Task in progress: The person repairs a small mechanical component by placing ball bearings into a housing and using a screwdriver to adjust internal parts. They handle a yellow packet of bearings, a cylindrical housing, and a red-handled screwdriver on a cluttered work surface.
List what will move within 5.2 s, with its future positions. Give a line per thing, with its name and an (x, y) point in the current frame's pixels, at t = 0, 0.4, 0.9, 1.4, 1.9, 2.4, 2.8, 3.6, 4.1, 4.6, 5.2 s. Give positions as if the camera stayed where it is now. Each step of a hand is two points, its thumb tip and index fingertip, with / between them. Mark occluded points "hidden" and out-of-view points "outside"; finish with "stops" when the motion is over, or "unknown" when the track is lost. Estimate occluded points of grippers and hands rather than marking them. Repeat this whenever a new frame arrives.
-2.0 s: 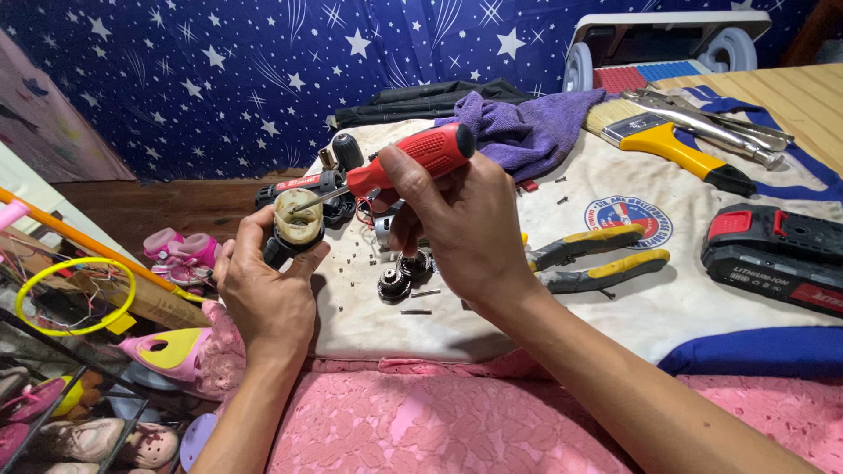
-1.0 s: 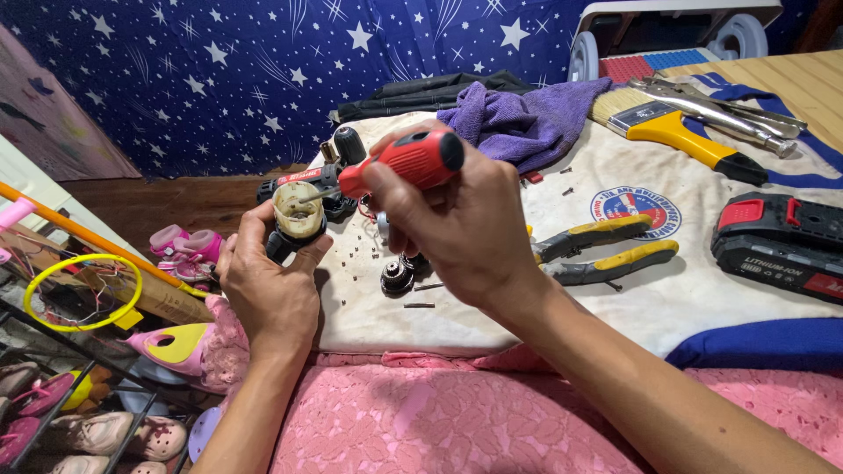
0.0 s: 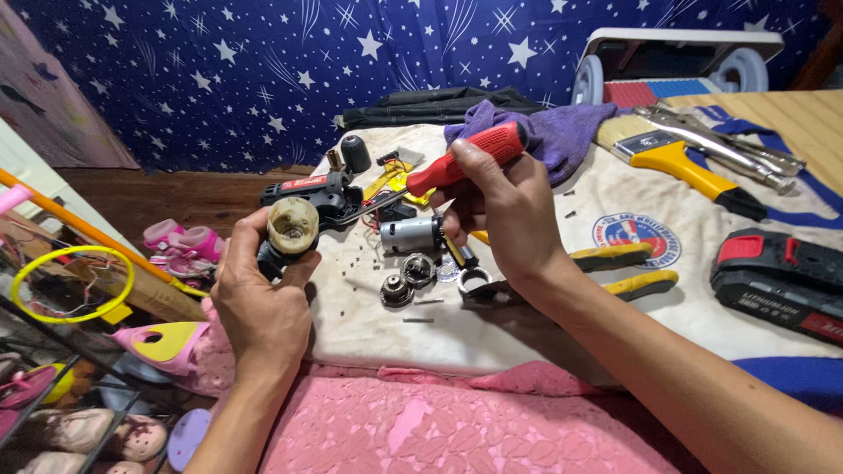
red-handled screwdriver: (435, 176) (440, 169) (450, 181) (427, 192) (400, 191) (402, 194) (417, 198) (419, 191) (398, 181) (371, 201) (372, 196)
cream and black cylindrical housing: (291, 229) (299, 236) (298, 238) (302, 239) (298, 245) (291, 250) stops
left hand: (314, 260)/(279, 221) (326, 257)/(279, 222) (329, 258)/(281, 229) (331, 257)/(281, 228) (324, 260)/(280, 233) (312, 259)/(277, 231) (306, 260)/(273, 234) (310, 263)/(272, 234) (315, 262)/(276, 237) stops
right hand: (464, 142)/(431, 181) (462, 144)/(438, 174) (481, 152)/(462, 172) (446, 166)/(431, 191) (424, 160)/(407, 171) (419, 168)/(409, 184) (439, 165)/(425, 188) (449, 161)/(428, 168) (442, 143)/(413, 156) (401, 170)/(377, 179) (399, 166)/(375, 178)

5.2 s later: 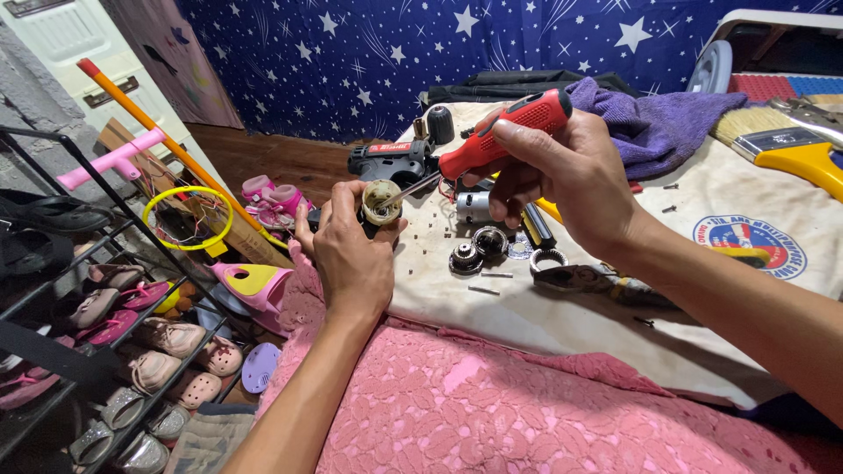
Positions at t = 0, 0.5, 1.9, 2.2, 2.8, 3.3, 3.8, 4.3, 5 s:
red-handled screwdriver: (472, 154) (479, 148) (488, 157) (490, 154) (484, 161) (476, 168) stops
right hand: (507, 124)/(476, 138) (511, 111)/(481, 146) (515, 112)/(486, 153) (516, 109)/(480, 155) (508, 119)/(479, 163) (494, 132)/(470, 171) (482, 139)/(469, 166) (463, 149)/(470, 170) (475, 143)/(472, 169)

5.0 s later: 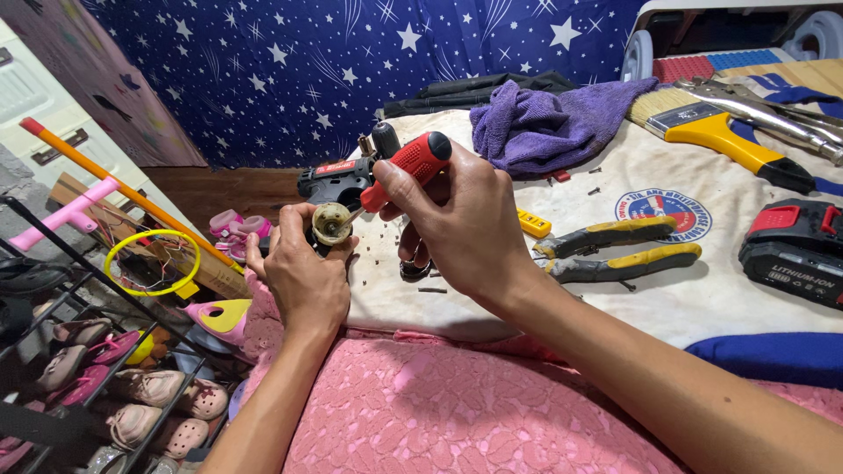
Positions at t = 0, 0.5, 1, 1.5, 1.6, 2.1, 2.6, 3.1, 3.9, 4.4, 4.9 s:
red-handled screwdriver: (387, 187) (386, 192) (394, 187) (400, 193) (399, 194) (401, 194) (398, 192) (387, 199) (388, 215) (427, 175) (438, 169)
left hand: (356, 236)/(318, 213) (357, 238)/(319, 215) (355, 235)/(318, 213) (356, 235)/(315, 211) (357, 233)/(313, 211) (356, 236)/(316, 213) (359, 236)/(319, 213) (361, 235)/(321, 215) (360, 236)/(324, 215) (355, 239)/(316, 201) (354, 239)/(330, 186)
right hand: (380, 163)/(388, 185) (382, 167)/(389, 187) (407, 154)/(398, 186) (416, 161)/(404, 191) (414, 163)/(399, 194) (416, 166)/(412, 187) (396, 173)/(409, 186) (373, 203)/(399, 181) (376, 235)/(386, 198) (459, 141)/(440, 169) (482, 141)/(444, 167)

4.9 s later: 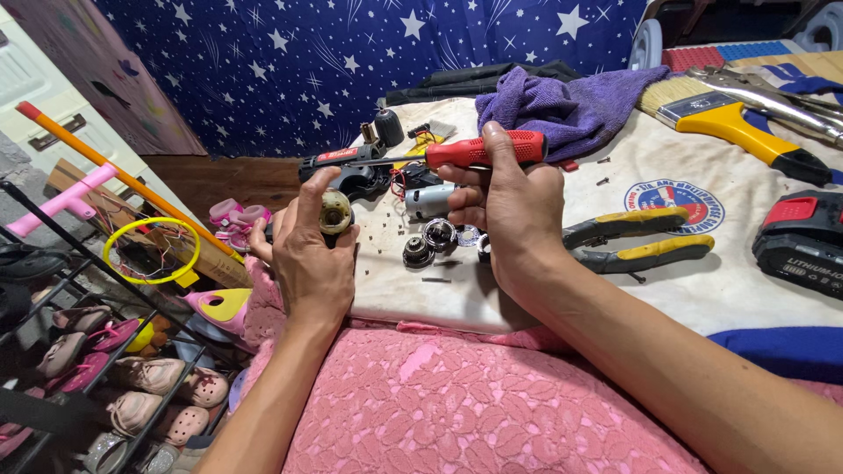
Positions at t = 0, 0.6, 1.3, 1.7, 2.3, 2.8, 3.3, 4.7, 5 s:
red-handled screwdriver: (445, 155) (447, 160) (448, 160) (450, 159) (443, 164) (410, 183) (403, 188) (399, 199) (397, 196)
left hand: (359, 227)/(334, 171) (359, 227)/(336, 172) (359, 226)/(315, 173) (357, 227)/(314, 194) (358, 224)/(317, 197) stops
right hand: (492, 126)/(451, 153) (494, 128)/(449, 161) (498, 127)/(457, 160) (504, 125)/(467, 159) (490, 117)/(452, 164) (421, 162)/(423, 179) (410, 170)/(415, 183) (391, 200)/(407, 190) (390, 196)/(411, 186)

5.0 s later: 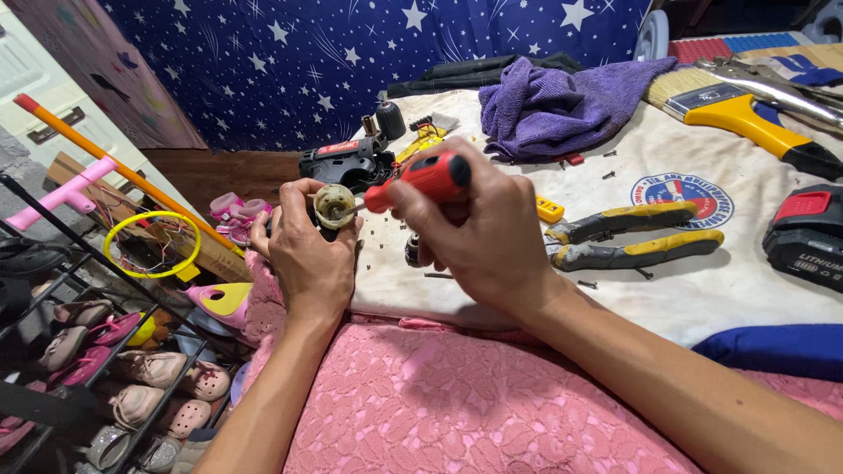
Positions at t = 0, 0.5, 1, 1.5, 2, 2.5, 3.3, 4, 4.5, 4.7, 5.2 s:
red-handled screwdriver: (399, 190) (457, 141) (444, 159) (430, 170) (424, 179) (445, 178) (397, 206) (468, 175) (476, 199) stops
right hand: (392, 190)/(413, 180) (498, 107)/(460, 145) (481, 137)/(458, 155) (452, 182)/(446, 160) (452, 205)/(453, 161) (466, 193)/(447, 165) (407, 200)/(401, 193) (482, 188)/(466, 171) (500, 208)/(474, 186) (486, 211)/(473, 179) (419, 213)/(414, 186)

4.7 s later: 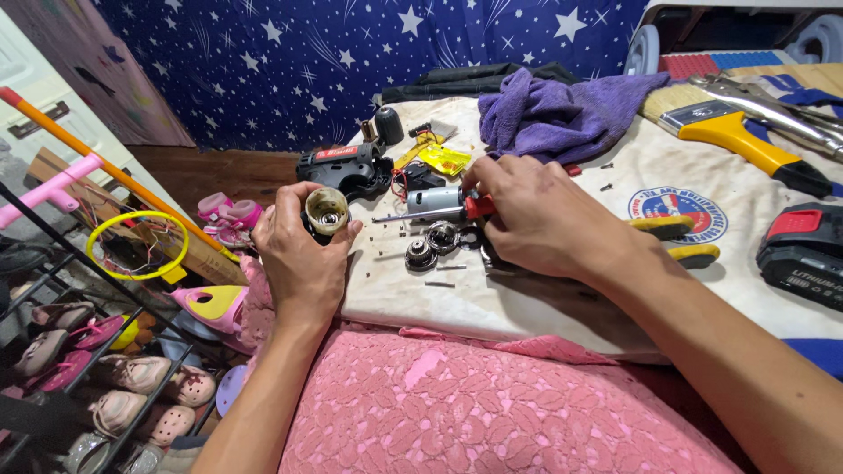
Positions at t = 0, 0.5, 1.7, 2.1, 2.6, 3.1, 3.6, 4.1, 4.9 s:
left hand: (360, 225)/(319, 196) (362, 224)/(321, 193) (353, 230)/(321, 195) (339, 222)/(318, 200) (350, 225)/(318, 202) (345, 228)/(318, 200) (345, 228)/(316, 201) (353, 227)/(319, 201) (356, 232)/(316, 199)
right hand: (485, 219)/(472, 186) (418, 219)/(414, 192) (338, 201)/(340, 194) (330, 221)/(332, 212) (367, 230)/(339, 225) (365, 240)/(339, 228) (365, 237)/(331, 225) (369, 236)/(339, 219) (378, 202)/(346, 195)

